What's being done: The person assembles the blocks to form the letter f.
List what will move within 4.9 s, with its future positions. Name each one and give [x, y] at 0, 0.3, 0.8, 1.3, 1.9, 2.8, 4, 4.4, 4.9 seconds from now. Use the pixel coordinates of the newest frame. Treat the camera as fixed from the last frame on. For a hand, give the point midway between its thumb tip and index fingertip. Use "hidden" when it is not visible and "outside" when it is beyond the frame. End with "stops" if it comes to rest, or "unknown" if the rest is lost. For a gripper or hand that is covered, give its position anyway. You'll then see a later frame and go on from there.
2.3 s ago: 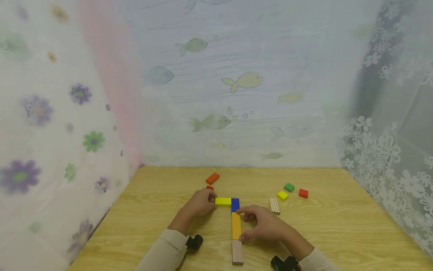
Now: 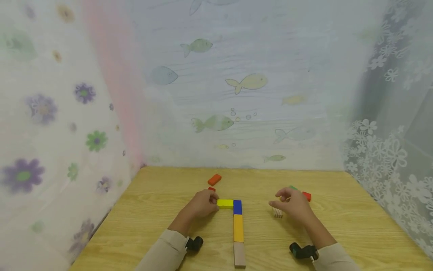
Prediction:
striped natural wood block: [277, 210] [277, 210] [278, 207] [276, 206] [272, 202] [259, 198] [252, 204] stops
right hand: [270, 200] [271, 203] [274, 210] [274, 211] [271, 203] [257, 198] [251, 204] [251, 204] [255, 205]

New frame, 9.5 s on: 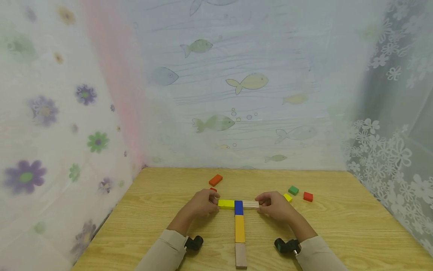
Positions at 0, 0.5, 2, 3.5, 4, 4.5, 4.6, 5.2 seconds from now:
long red block: [213, 190] [213, 190] [212, 196] [230, 189] [237, 189] [239, 190] stops
left hand: [218, 204] [208, 192] [210, 197] [226, 189] [233, 191] stops

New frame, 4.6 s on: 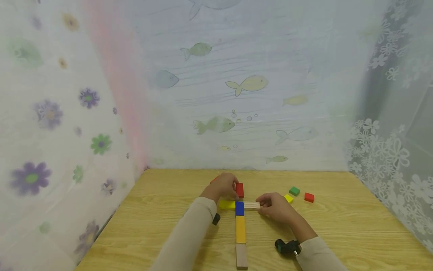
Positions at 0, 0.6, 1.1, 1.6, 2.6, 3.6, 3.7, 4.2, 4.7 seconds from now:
left hand: [237, 191] [237, 193] [235, 190] [237, 192] [236, 194] [235, 194] [234, 196] [226, 203] [221, 204]

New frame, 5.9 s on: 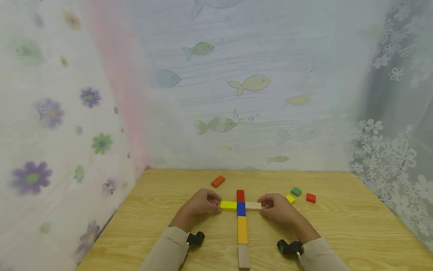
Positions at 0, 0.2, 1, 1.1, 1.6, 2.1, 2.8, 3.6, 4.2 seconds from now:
right hand: [257, 207] [257, 207] [256, 207] [256, 207] [257, 204] [245, 192] [225, 180] [216, 186] [216, 187]

